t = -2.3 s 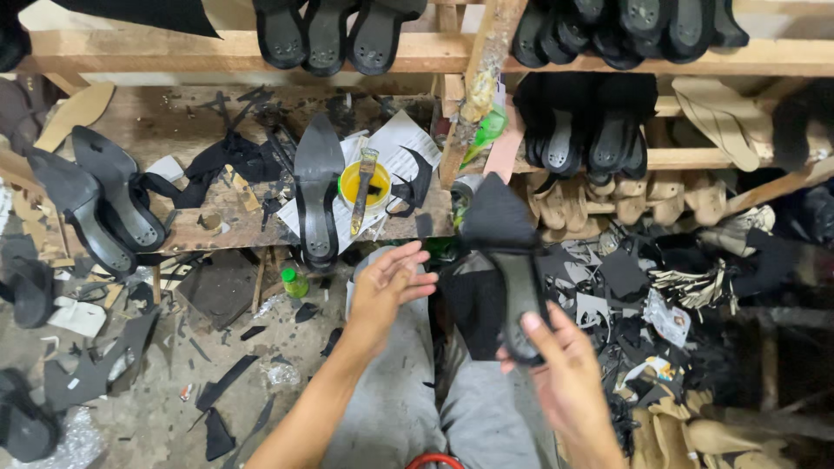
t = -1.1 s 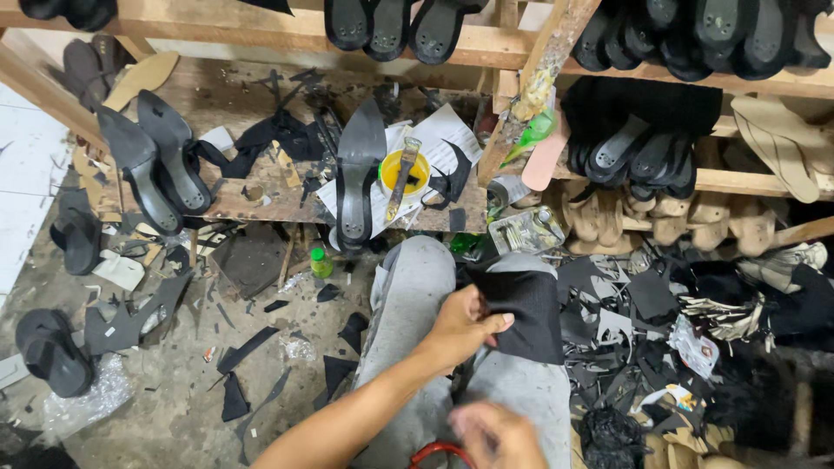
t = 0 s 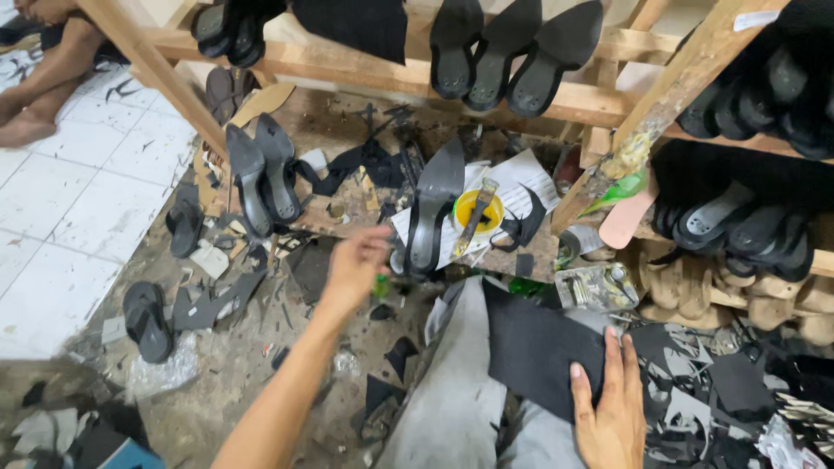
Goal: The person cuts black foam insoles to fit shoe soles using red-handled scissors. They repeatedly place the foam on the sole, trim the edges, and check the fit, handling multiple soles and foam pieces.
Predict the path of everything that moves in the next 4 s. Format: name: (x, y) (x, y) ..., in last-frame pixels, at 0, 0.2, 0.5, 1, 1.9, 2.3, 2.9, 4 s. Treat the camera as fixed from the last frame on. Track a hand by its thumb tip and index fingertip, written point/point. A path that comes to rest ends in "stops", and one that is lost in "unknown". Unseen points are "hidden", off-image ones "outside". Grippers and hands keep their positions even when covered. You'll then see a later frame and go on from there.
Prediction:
black pointed shoe sole: (219, 23) (219, 23) (219, 23) (219, 23) (219, 23) (219, 23) outside (374, 201)
stacked pair of black shoe soles: (248, 35) (248, 35) (248, 35) (248, 35) (248, 35) (248, 35) outside (401, 192)
left hand: (388, 243)/(394, 221) (383, 214)/(390, 196) (496, 77)/(500, 49) (396, 164)/(405, 141) (398, 219)/(391, 202) (288, 102)/(274, 81) outside (390, 248)/(367, 221)
right hand: (577, 370)/(614, 330) (576, 366)/(611, 329) (559, 360)/(594, 321) (579, 372)/(612, 335) (525, 302)/(538, 268) (309, 122)/(287, 68) (209, 2)/outside (391, 248)/(407, 211)

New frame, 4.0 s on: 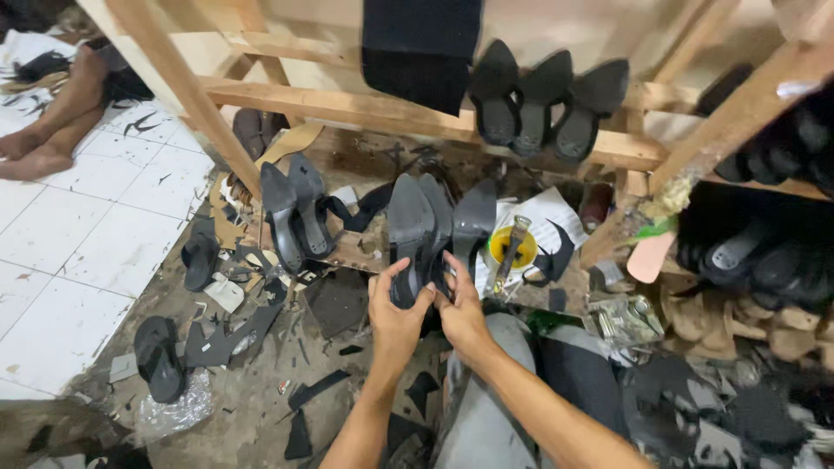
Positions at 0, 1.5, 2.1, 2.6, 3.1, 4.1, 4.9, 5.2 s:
black foam fabric piece: (580, 378) (580, 378) (580, 378) (580, 378) (588, 408) (720, 415) (635, 377) (635, 370)
black pointed shoe sole: (409, 237) (450, 207) (450, 228) (438, 263) (539, 384) (606, 439) outside outside
stacked pair of black shoe soles: (437, 228) (446, 239) (415, 217) (432, 228) (451, 239) stops
left hand: (430, 283)/(407, 257) (440, 235)/(438, 216) (401, 224)/(409, 219) (436, 311)/(430, 283) (526, 418)/(527, 365) (604, 451)/(565, 371) (661, 416)/(664, 345) (616, 390)/(614, 323)
right hand: (428, 283)/(442, 247) (430, 236)/(426, 223) (431, 254)/(433, 222) (502, 295)/(489, 281) (604, 392)/(611, 375) (787, 423)/(794, 372) (723, 443)/(659, 412) (685, 420)/(667, 405)

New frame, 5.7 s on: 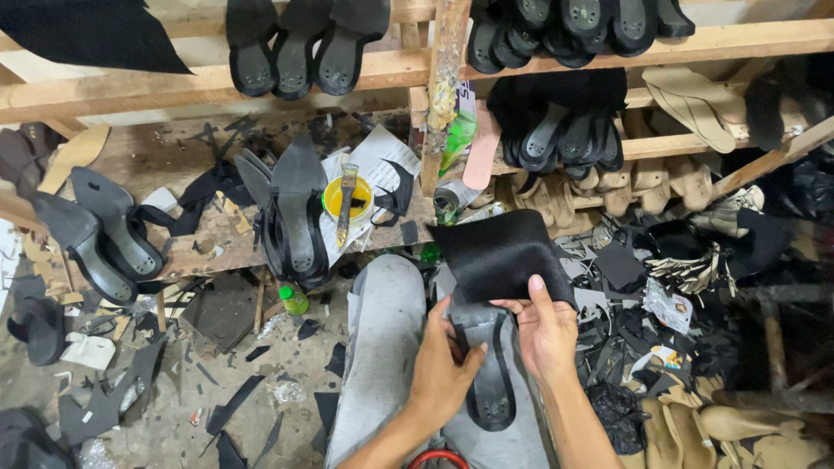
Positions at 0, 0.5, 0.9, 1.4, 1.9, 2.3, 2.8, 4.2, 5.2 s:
black foam fabric piece: (502, 258) (513, 268) (497, 261) (491, 285) (490, 283) (489, 282) (489, 281) (495, 282) (467, 270)
left hand: (482, 350)/(442, 298) (460, 290)/(446, 243) (461, 295)/(454, 252) (454, 316)/(447, 273) (456, 321)/(443, 276) (458, 324)/(445, 277) (458, 325)/(445, 277) (479, 335)/(442, 290) (472, 324)/(459, 314)
right hand: (538, 286)/(522, 292) (533, 287)/(521, 317) (541, 295)/(540, 268) (524, 303)/(533, 279) (520, 301)/(531, 278) (520, 300)/(533, 278) (520, 298)/(532, 276) (505, 316)/(519, 291) (460, 246)/(485, 199)

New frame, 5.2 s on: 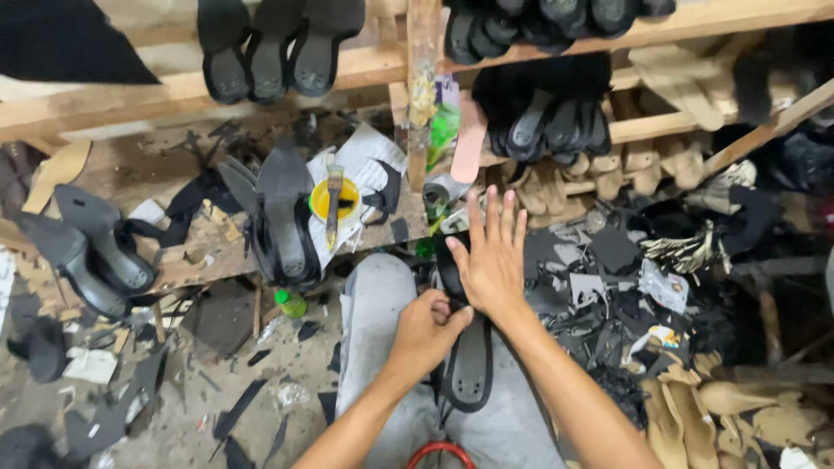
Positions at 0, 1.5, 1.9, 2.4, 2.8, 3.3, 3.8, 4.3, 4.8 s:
black foam fabric piece: (459, 264) (448, 278) (470, 273) (462, 266) (457, 263) (434, 252) (428, 260) stops
black pointed shoe sole: (470, 341) (465, 331) (475, 333) (480, 327) (458, 337) (418, 326) (405, 341) stops
red-handled scissors: (439, 456) (439, 456) (439, 456) (439, 456) (439, 456) (458, 424) (475, 395) (468, 341) (466, 304)
left hand: (467, 318)/(454, 309) (460, 299)/(455, 286) (462, 293)/(453, 290) (448, 276)/(450, 292) (451, 304)/(446, 273) (413, 281)/(410, 278) (394, 291)/(395, 274) (390, 295)/(396, 282) (392, 294)/(400, 285)
right hand: (451, 241)/(473, 193) (432, 234)/(449, 188) (442, 196)/(467, 167) (462, 201)/(488, 176) (544, 332)/(529, 339) (450, 438)/(441, 450) (497, 389)/(442, 430) (489, 339)/(450, 381) (483, 301)/(447, 348)

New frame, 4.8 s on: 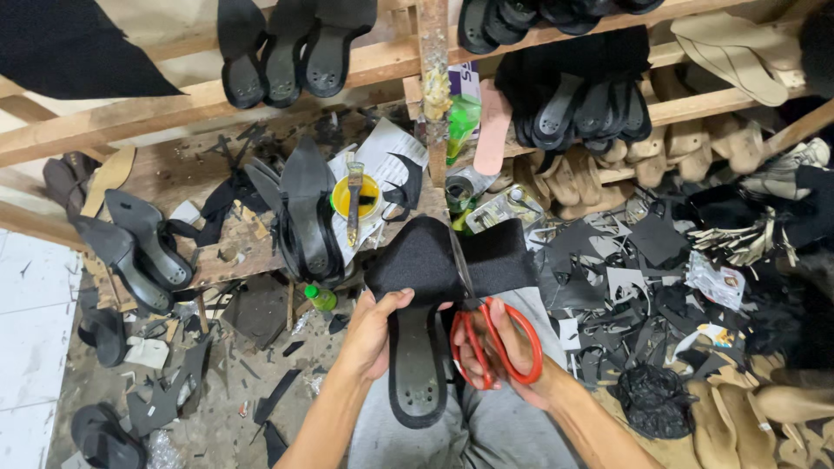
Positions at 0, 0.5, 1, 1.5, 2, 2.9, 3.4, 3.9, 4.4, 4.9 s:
black foam fabric piece: (443, 261) (441, 276) (438, 315) (372, 270) (405, 306) (394, 333) (405, 355) (380, 282) (507, 281) (531, 273)
black pointed shoe sole: (416, 341) (400, 367) (371, 363) (282, 252) (320, 264) (341, 265) (367, 276) (296, 308) (461, 355) (493, 341)
red-handled scissors: (474, 307) (473, 294) (496, 291) (474, 383) (463, 376) (469, 377) (467, 364) (462, 467) outside outside
left hand: (410, 292)/(419, 282) (408, 314)/(417, 304) (355, 333)/(380, 326) (358, 281)/(328, 245) (386, 310)/(367, 272) (387, 327)/(375, 286) (399, 347)/(393, 295) (326, 297)/(318, 284) (462, 354)/(463, 320) (473, 299)/(474, 311)
right hand: (503, 300)/(466, 347) (497, 287)/(471, 336) (457, 318)/(470, 324) (501, 408)/(465, 403) (495, 396)/(446, 382) (481, 385)/(464, 399) (475, 378)/(463, 390) (462, 465)/(456, 436) (516, 308)/(512, 292) (525, 309)/(526, 295)

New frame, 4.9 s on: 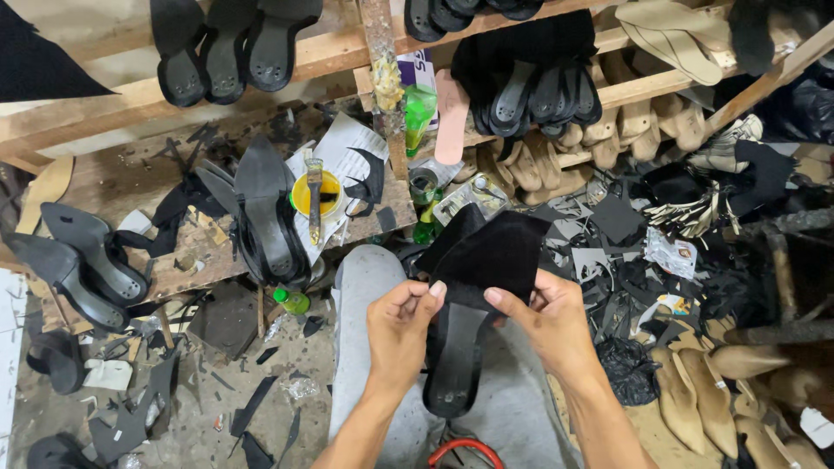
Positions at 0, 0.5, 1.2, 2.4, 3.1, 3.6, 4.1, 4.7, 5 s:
black foam fabric piece: (495, 258) (491, 258) (494, 257) (503, 272) (496, 261) (492, 255) (484, 263) (485, 266) (477, 267)
black pointed shoe sole: (463, 328) (461, 314) (463, 311) (468, 333) (479, 345) (489, 345) (471, 344) (470, 346) (464, 352)
left hand: (440, 289)/(443, 300) (477, 314)/(480, 309) (475, 315)/(478, 303) (441, 304)/(441, 306) (428, 298)/(442, 290) (445, 310)/(455, 312) (450, 301)/(440, 305) (450, 302)/(439, 303) (437, 291)/(427, 310)
right hand: (491, 294)/(492, 280) (495, 292)/(505, 276) (490, 301)/(497, 297) (496, 292)/(498, 283) (494, 296)/(491, 288) (497, 292)/(488, 283) (485, 297)/(483, 291) (490, 295)/(488, 293) (480, 298)/(478, 305)

